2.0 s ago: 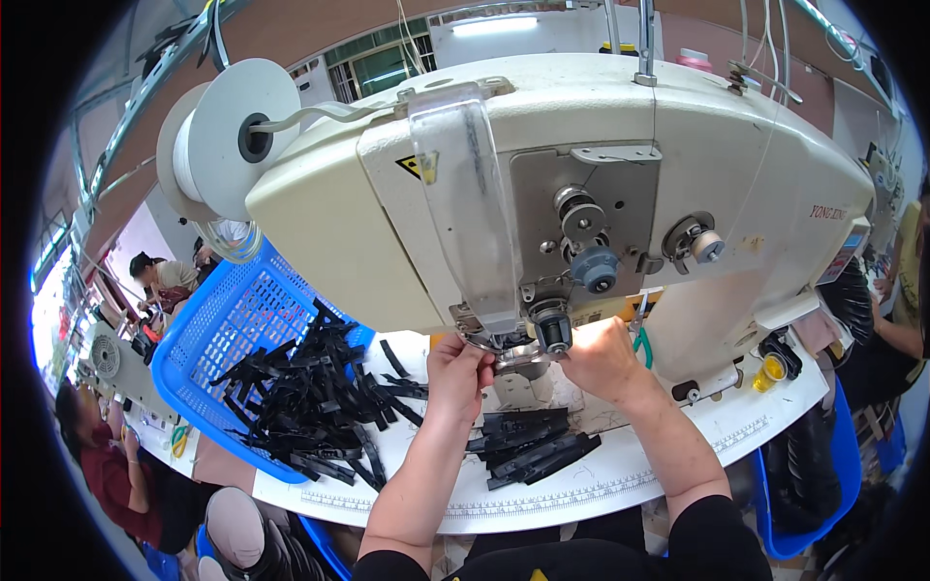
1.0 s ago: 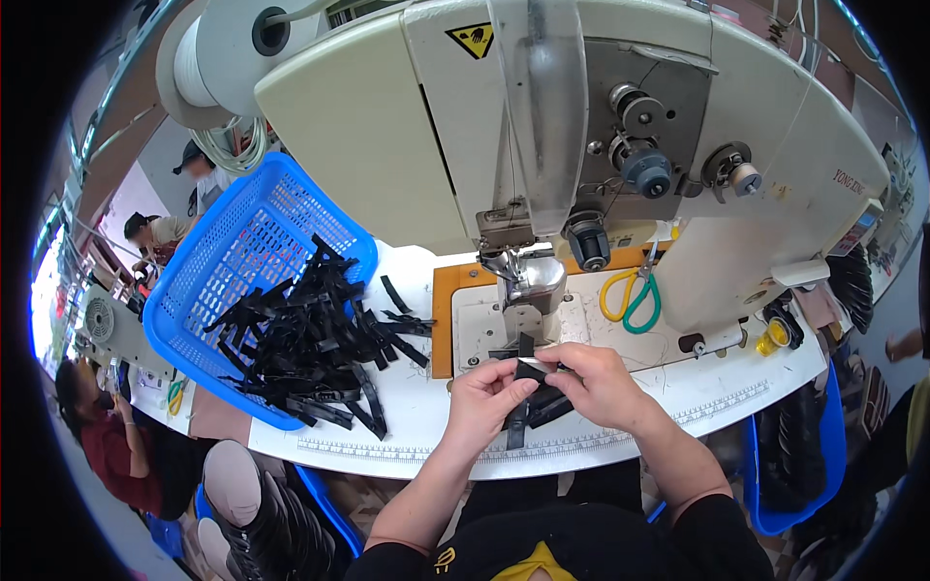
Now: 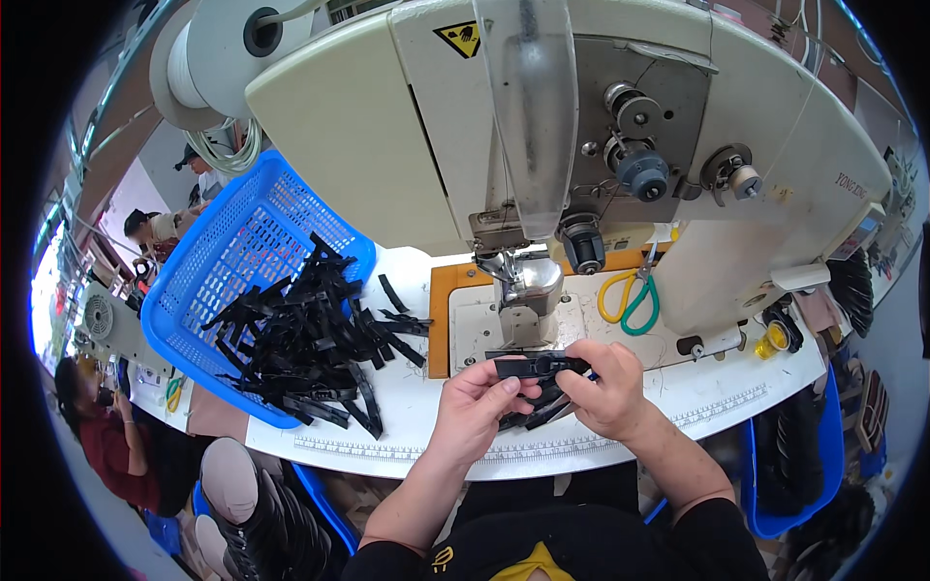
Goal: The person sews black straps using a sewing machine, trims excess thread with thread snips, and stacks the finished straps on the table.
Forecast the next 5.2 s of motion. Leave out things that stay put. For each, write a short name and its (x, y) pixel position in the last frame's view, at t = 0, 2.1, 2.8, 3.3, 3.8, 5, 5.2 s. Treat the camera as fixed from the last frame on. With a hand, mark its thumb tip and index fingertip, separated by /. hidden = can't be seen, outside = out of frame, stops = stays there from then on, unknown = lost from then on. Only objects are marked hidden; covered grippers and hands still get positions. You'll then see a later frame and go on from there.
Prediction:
thread snips: hidden hidden (585, 289) (571, 335) (558, 373) (531, 364) (538, 363)
black strap: (538, 367) (531, 260) (553, 266) (620, 321) (490, 351) (505, 370) (516, 376)
left hand: (514, 379)/(524, 364) (505, 257)/(505, 264) (523, 294)/(522, 302) (612, 324)/(613, 305) (474, 344)/(479, 341) (500, 381)/(503, 381) (513, 386)/(512, 383)
right hand: (570, 386)/(570, 380) (572, 264)/(571, 251) (585, 279)/(580, 257) (642, 347)/(643, 319) (561, 390)/(560, 355) (534, 379)/(528, 346) (545, 380)/(540, 349)

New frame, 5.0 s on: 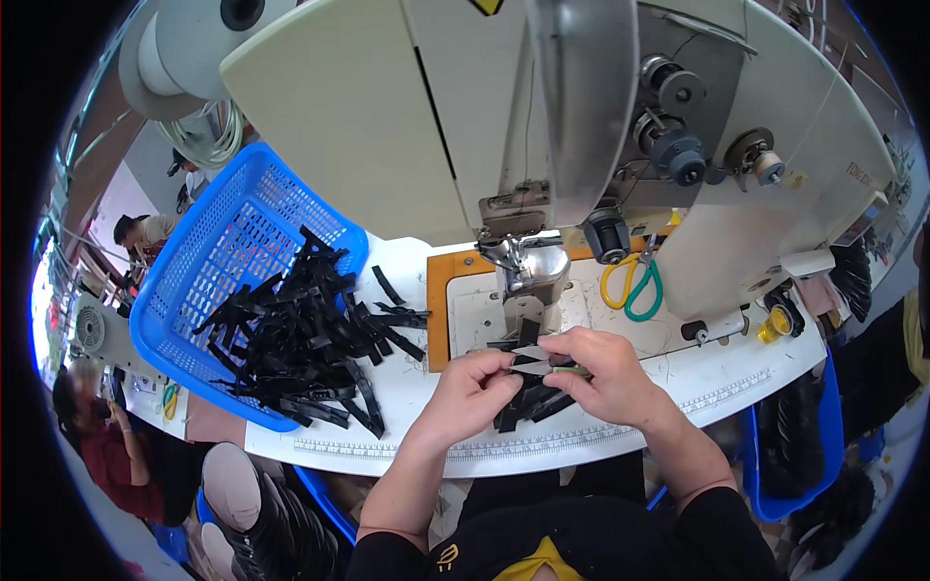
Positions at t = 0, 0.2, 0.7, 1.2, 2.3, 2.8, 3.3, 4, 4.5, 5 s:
thread snips: (549, 363) (557, 362) (590, 352) (603, 365) (593, 283) (596, 274) (599, 271) (613, 287) (592, 339) (592, 279)
black strap: (404, 315) (404, 315) (404, 315) (396, 323) (544, 244) (552, 240) (551, 242) (560, 245) (570, 289) (548, 247)
left hand: (515, 382)/(517, 382) (530, 387)/(529, 383) (521, 394)/(525, 380) (393, 323)/(399, 314) (510, 266)/(521, 258) (514, 260)/(523, 254) (510, 256)/(517, 253) (509, 286)/(507, 278) (543, 313)/(551, 291) (515, 252)/(518, 254)
right hand: (552, 379)/(546, 344) (564, 379)/(559, 346) (580, 367)/(582, 338) (578, 370)/(591, 337) (594, 262)/(578, 248) (598, 246)/(579, 231) (595, 249)/(586, 234) (608, 275)/(601, 249) (602, 320)/(585, 301) (592, 271)/(575, 241)

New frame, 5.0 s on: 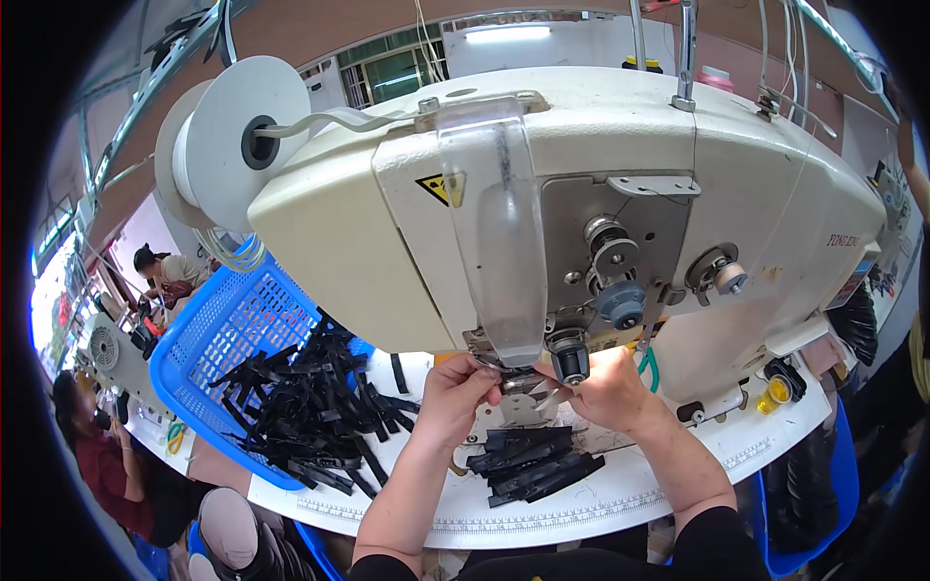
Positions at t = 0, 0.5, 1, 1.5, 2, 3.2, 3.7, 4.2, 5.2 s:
thread snips: (557, 394) (555, 389) (559, 396) (553, 426) (555, 449) (512, 480) (586, 446) (541, 452) (558, 392)
black strap: (514, 373) (515, 366) (515, 372) (527, 404) (514, 455) (488, 460) hidden hidden hidden
black strap: (398, 373) (398, 373) (398, 373) (398, 373) (398, 373) (398, 373) (398, 373) (405, 372) (513, 374)
left hand: (495, 369)/(498, 370) (494, 356)/(500, 358) (494, 362)/(496, 365) (528, 416)/(537, 405) (511, 453)/(509, 430) (483, 454)/(477, 442) (430, 400)/(430, 395) (402, 372)/(399, 366) (490, 359)/(490, 364)
right hand: (559, 385)/(542, 364) (561, 377)/(541, 355) (567, 388)/(545, 362) (562, 413)/(557, 390) (540, 456)/(548, 425) (524, 491)/(520, 476) (575, 456)/(584, 429) (525, 464)/(536, 441) (563, 379)/(538, 358)

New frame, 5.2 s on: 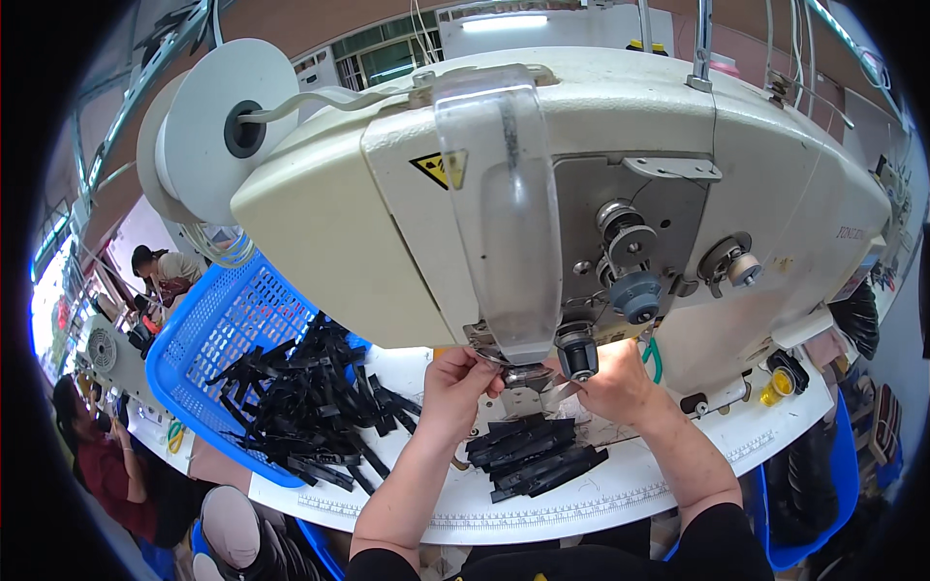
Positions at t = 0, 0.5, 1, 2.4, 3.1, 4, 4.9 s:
thread snips: (564, 389) (572, 382) (575, 381) (576, 382) (571, 408) (557, 389) (572, 381)
black strap: (516, 369) (522, 365) (524, 361) (522, 363) (544, 390) (523, 367) (528, 363)
left hand: (492, 356)/(493, 360) (495, 352)/(494, 360) (499, 353)/(498, 362) (499, 350)/(497, 358) (539, 412)/(539, 401) (500, 362)/(501, 365) (499, 359)/(503, 362)
right hand: (569, 375)/(543, 354) (574, 362)/(550, 349) (568, 364)/(558, 352) (571, 369)/(558, 350) (581, 390)/(560, 374) (561, 374)/(550, 355) (577, 366)/(578, 359)

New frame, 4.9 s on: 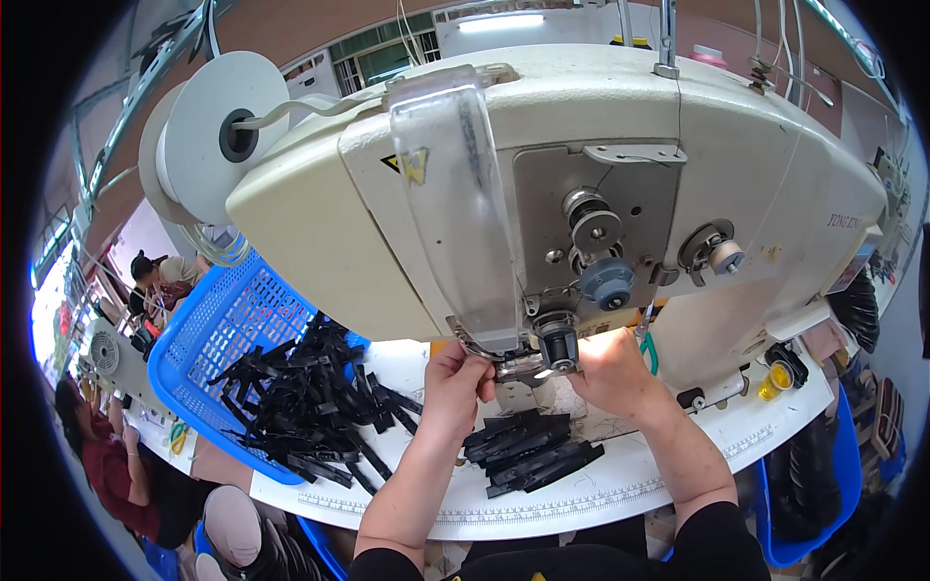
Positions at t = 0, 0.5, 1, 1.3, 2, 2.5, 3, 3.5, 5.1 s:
thread snips: (552, 373) (549, 387) (568, 455) (541, 446) (523, 486) (517, 484) (535, 476) (529, 476) (515, 443)
black strap: (509, 356) (516, 366) (514, 451) (525, 473) (480, 451) (476, 448) (491, 445) (493, 444) hidden
left hand: (482, 353)/(485, 356) (499, 396)/(507, 397) (520, 448)/(520, 426) (533, 475)/(537, 455) (488, 452)/(485, 429) (486, 451)/(487, 429) (501, 447)/(501, 424) (502, 447)/(502, 424) (448, 421)/(447, 416)
right hand: (557, 358)/(558, 351) (558, 375)/(554, 355) (545, 466)/(554, 420) (544, 462)/(538, 439) (524, 500)/(517, 475) (520, 496)/(514, 473) (537, 491)/(532, 468) (535, 485)/(531, 465) (516, 431)/(507, 415)

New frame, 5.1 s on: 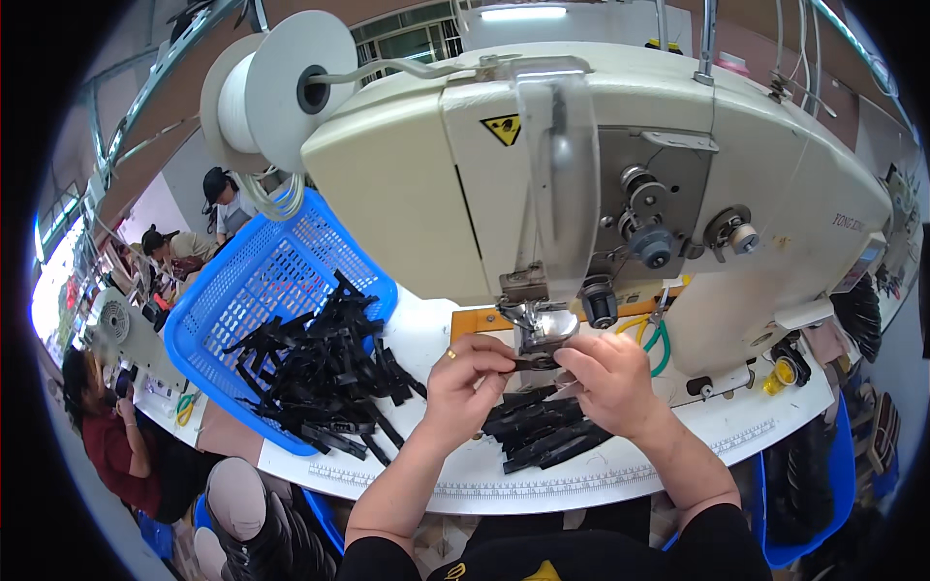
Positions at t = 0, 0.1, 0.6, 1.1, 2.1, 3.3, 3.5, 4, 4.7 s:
thread snips: (568, 386) (584, 357) (588, 336) (591, 335) (585, 389) (600, 325) (603, 323) (588, 371) (585, 454)
black strap: (532, 363) (549, 332) (549, 312) (549, 313) (562, 347) (558, 308) (557, 305) (556, 346) (562, 475)
left hand: (505, 365)/(505, 359) (519, 345)/(525, 343) (524, 318)/(528, 315) (522, 320)/(523, 318) (554, 358)/(559, 352) (535, 299)/(540, 306) (522, 294)/(526, 302) (548, 362)/(555, 353) (568, 466)/(570, 459)
right hand: (567, 377)/(563, 357) (592, 339)/(578, 321) (604, 323)/(570, 298) (594, 324)/(584, 311) (590, 368)/(576, 351) (604, 313)/(606, 302) (605, 313)/(604, 298) (601, 362)/(586, 334) (586, 470)/(582, 441)

